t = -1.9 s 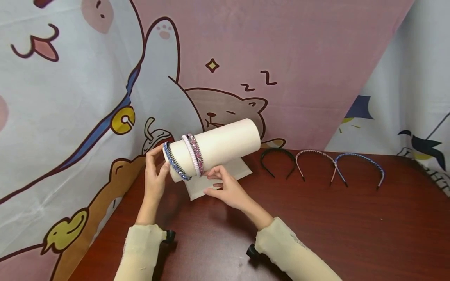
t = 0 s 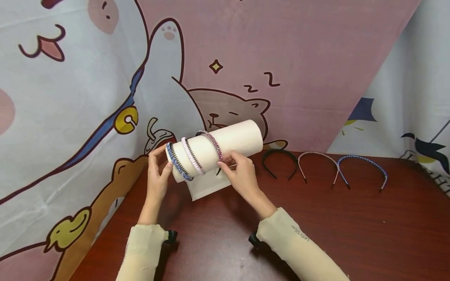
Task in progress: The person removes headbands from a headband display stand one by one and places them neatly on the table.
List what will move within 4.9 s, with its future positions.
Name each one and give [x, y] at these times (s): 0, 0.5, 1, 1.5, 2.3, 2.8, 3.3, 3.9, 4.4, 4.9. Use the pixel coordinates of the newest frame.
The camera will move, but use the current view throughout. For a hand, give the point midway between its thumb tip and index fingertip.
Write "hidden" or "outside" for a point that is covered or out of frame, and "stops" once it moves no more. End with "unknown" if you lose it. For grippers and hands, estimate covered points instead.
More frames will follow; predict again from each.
dark pink beaded headband: [214, 142] [234, 133] [252, 127] [265, 120] [292, 118] [298, 122] [301, 129] [313, 135] [325, 139] [338, 143]
right hand: [224, 162] [244, 156] [262, 153] [274, 148] [303, 146] [318, 151] [325, 154] [339, 158] [353, 162] [367, 166]

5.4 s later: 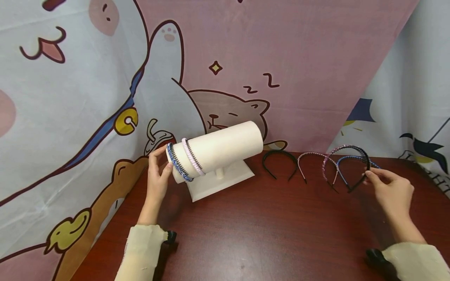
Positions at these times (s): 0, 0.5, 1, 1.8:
dark pink beaded headband: [347, 147] [357, 150] [371, 154] [386, 159]
right hand: [377, 169] [388, 174] [403, 181] [420, 189]

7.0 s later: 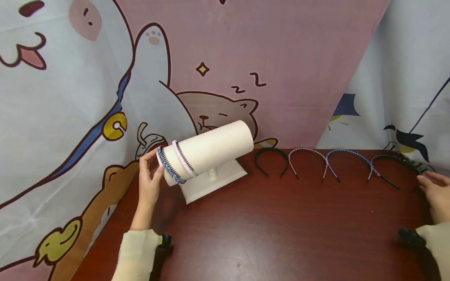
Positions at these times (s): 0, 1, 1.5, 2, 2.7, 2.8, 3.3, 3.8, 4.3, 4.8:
right hand: [431, 175] [387, 159] [366, 156] [344, 155] [308, 152] [301, 152] [269, 155] [244, 164] [226, 174] [205, 179]

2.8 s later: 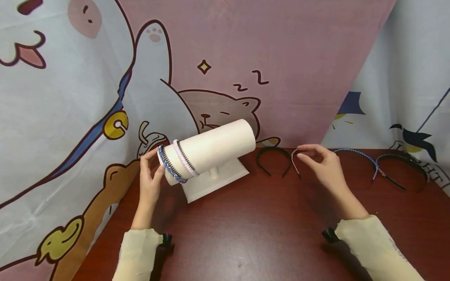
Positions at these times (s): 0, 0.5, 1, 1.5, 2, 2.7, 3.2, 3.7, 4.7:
pale pink wrapped headband: [182, 157] [182, 157] [182, 157] [182, 157] [182, 157] [182, 157] [184, 156] [193, 153] [229, 134]
right hand: [304, 151] [271, 155] [246, 164] [227, 174] [206, 179] [199, 177] [201, 176] [206, 176] [240, 159]

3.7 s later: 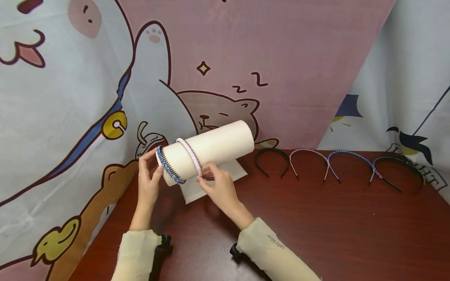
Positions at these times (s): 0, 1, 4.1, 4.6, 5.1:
pale pink wrapped headband: [192, 154] [228, 135] hidden hidden [413, 197]
right hand: [204, 176] [239, 160] unknown

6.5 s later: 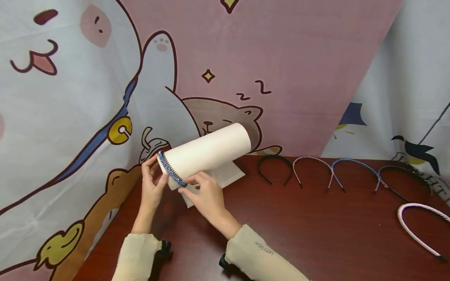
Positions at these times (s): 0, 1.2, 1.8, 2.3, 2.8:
blue beaded toothed headband: [169, 170] [199, 142] [243, 122] [255, 110] [307, 126]
right hand: [187, 186] [216, 164] [257, 149] [276, 138] [323, 134]

